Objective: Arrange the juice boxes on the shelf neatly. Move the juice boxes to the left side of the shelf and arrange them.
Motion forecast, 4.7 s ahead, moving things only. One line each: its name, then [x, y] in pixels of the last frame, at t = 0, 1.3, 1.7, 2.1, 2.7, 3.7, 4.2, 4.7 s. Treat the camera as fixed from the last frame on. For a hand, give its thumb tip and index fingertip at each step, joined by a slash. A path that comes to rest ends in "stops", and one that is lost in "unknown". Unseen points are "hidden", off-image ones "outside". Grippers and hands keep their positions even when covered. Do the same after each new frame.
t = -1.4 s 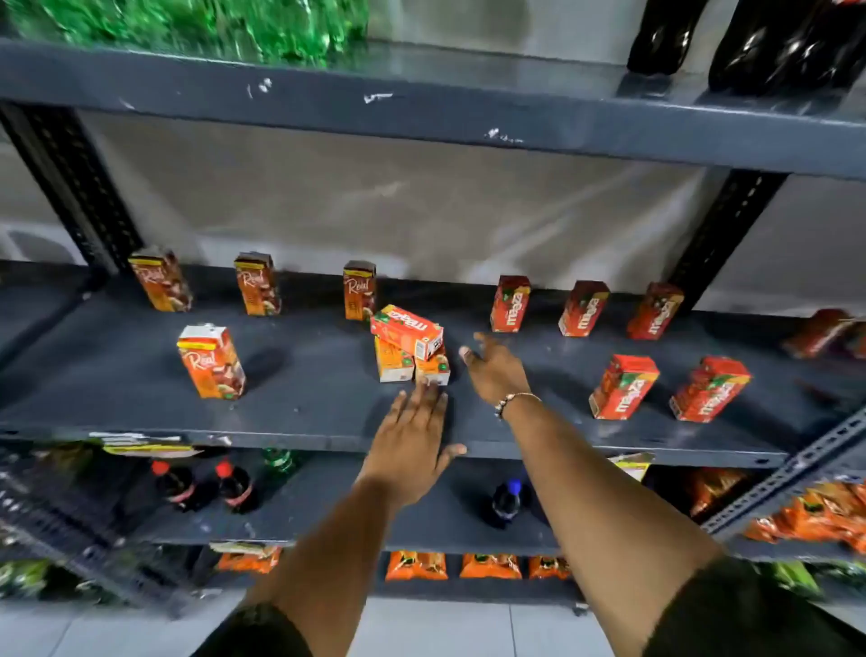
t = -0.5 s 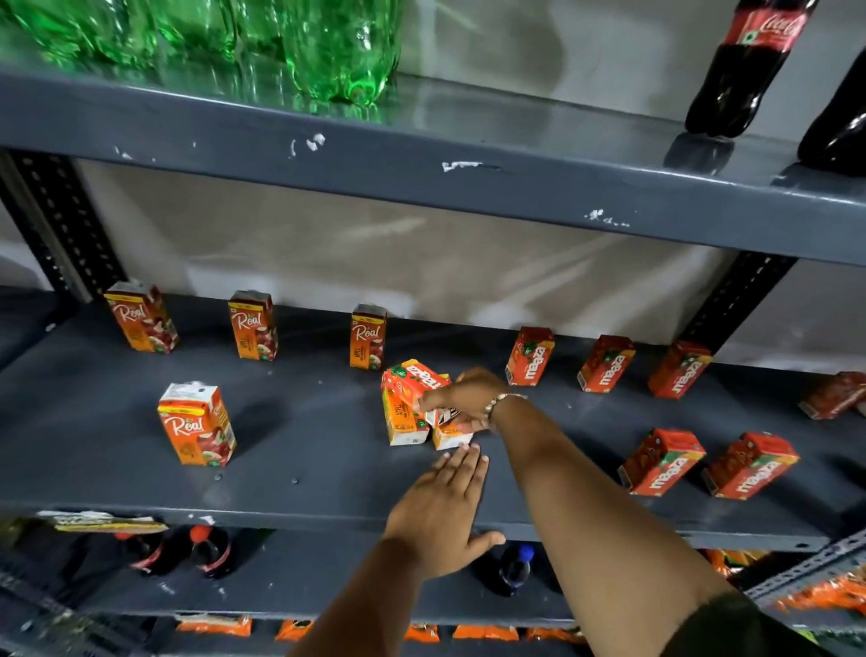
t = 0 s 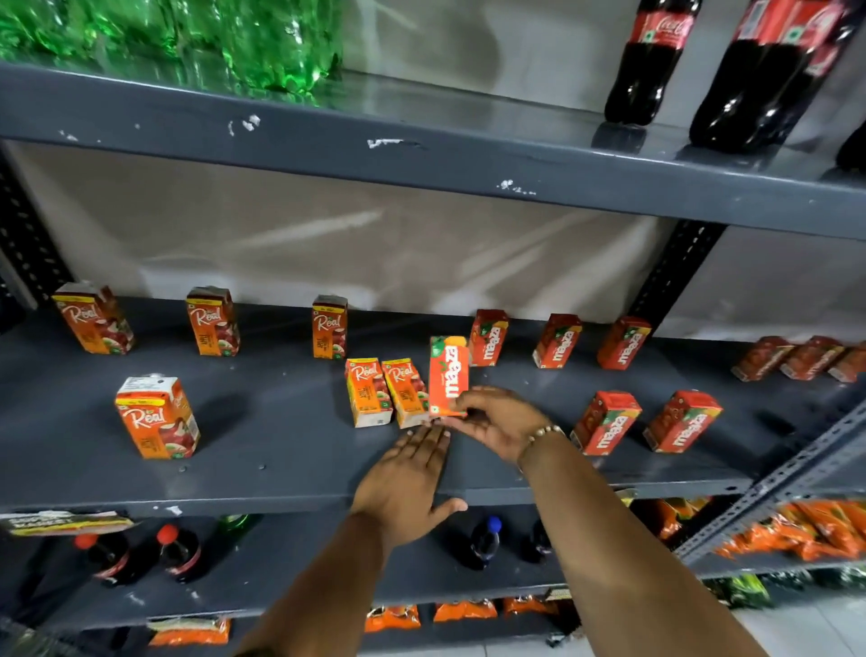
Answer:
red Maaza juice box: [448, 375] [512, 420] stops
orange Real juice box: [407, 392] [407, 392] [407, 392] [407, 392] [403, 406] [151, 456] outside [5, 419]
left hand: [470, 495]/[447, 422] [472, 496]/[449, 425] [466, 496]/[446, 428] [355, 493]/[318, 427] [324, 522]/[307, 447] [123, 553]/[112, 492] outside outside
right hand: [449, 406]/[447, 399] [512, 448]/[518, 441] [516, 477]/[534, 485] [424, 422]/[432, 411] [396, 425]/[404, 425] [141, 538]/[168, 475] outside/[19, 433] outside/[22, 445]

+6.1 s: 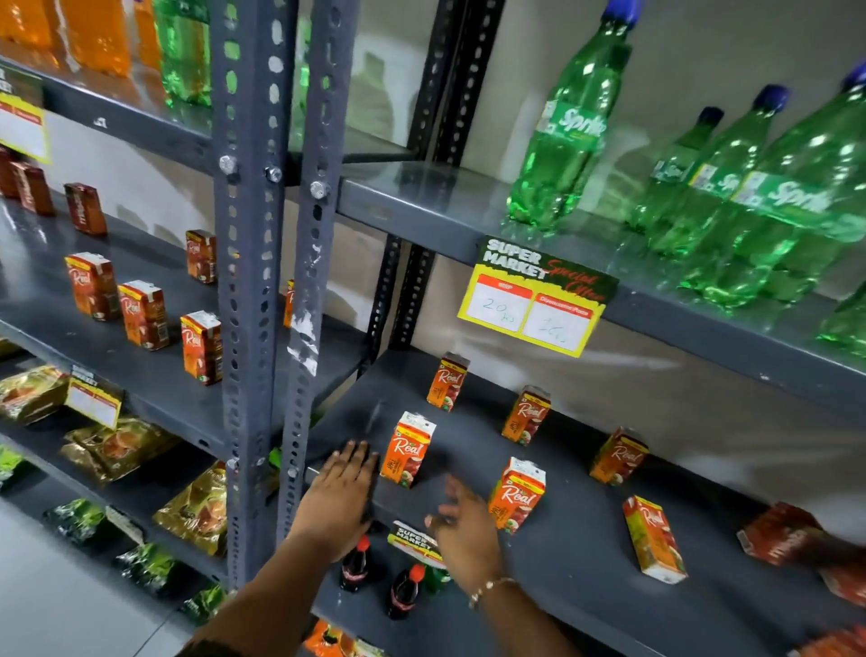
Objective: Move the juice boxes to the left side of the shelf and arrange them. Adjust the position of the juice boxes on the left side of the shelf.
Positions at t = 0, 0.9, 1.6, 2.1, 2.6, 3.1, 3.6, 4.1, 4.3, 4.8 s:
orange Real juice box: [654, 539] [664, 535] [655, 545] [608, 517] [618, 547] [621, 546] stops
left hand: [376, 513]/[373, 442] [461, 548]/[476, 481] [470, 559]/[473, 481] [467, 553]/[470, 481] [477, 553]/[472, 483] [476, 564]/[472, 482] [389, 481]/[379, 435] [394, 473]/[398, 443] stops
right hand: [434, 523]/[438, 480] [649, 546]/[681, 556] [671, 573]/[667, 570] [609, 571]/[611, 541] [613, 590]/[622, 554] [617, 591]/[626, 555] [514, 552]/[541, 492] [509, 531]/[516, 500] [504, 527]/[511, 497] [494, 522]/[506, 496]

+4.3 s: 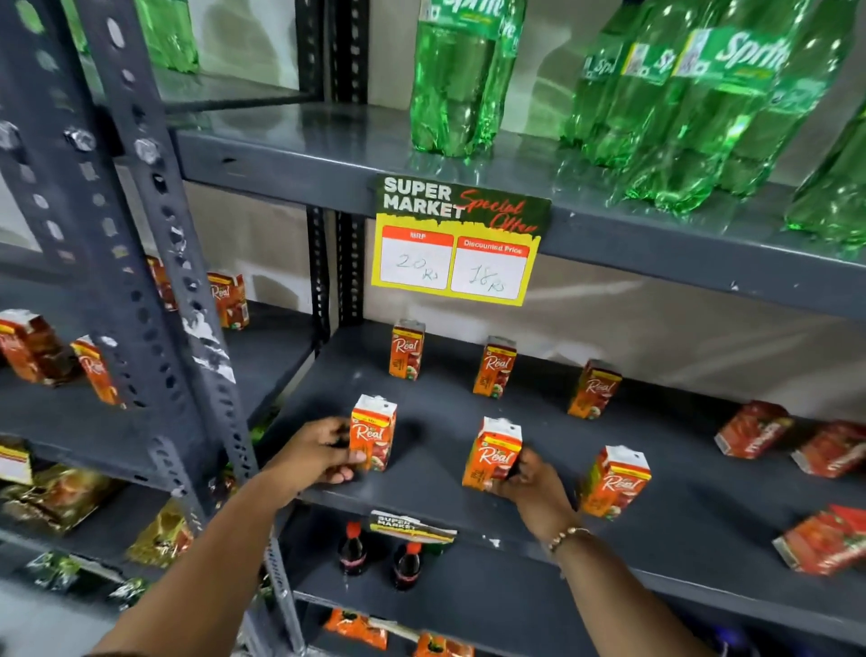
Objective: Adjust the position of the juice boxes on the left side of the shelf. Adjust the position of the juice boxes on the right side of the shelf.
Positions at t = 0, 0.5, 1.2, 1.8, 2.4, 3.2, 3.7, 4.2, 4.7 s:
left hand: [363, 460]/[363, 430] [363, 457]/[362, 425] [363, 459]/[363, 425] [382, 500]/[369, 480] [493, 489]/[489, 461] [482, 496]/[459, 452] [720, 562]/[711, 519] outside/[773, 514] [832, 568]/[841, 537]
right hand: [489, 489]/[491, 457] [478, 487]/[486, 458] [481, 494]/[493, 452] [672, 557]/[684, 520] [608, 515]/[610, 478] [629, 530]/[626, 483] outside outside outside

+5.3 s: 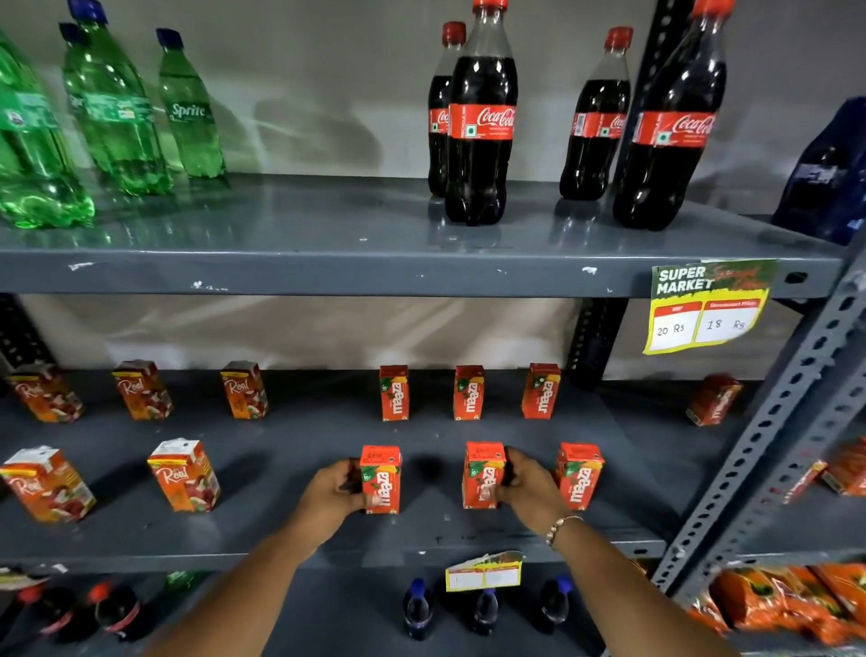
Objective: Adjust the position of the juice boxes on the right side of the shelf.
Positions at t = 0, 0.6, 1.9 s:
left hand: [381, 499]/[380, 472] [379, 510]/[369, 467] [479, 504]/[476, 477]
right hand: [489, 496]/[484, 462] [493, 513]/[500, 456] [576, 497]/[573, 460]

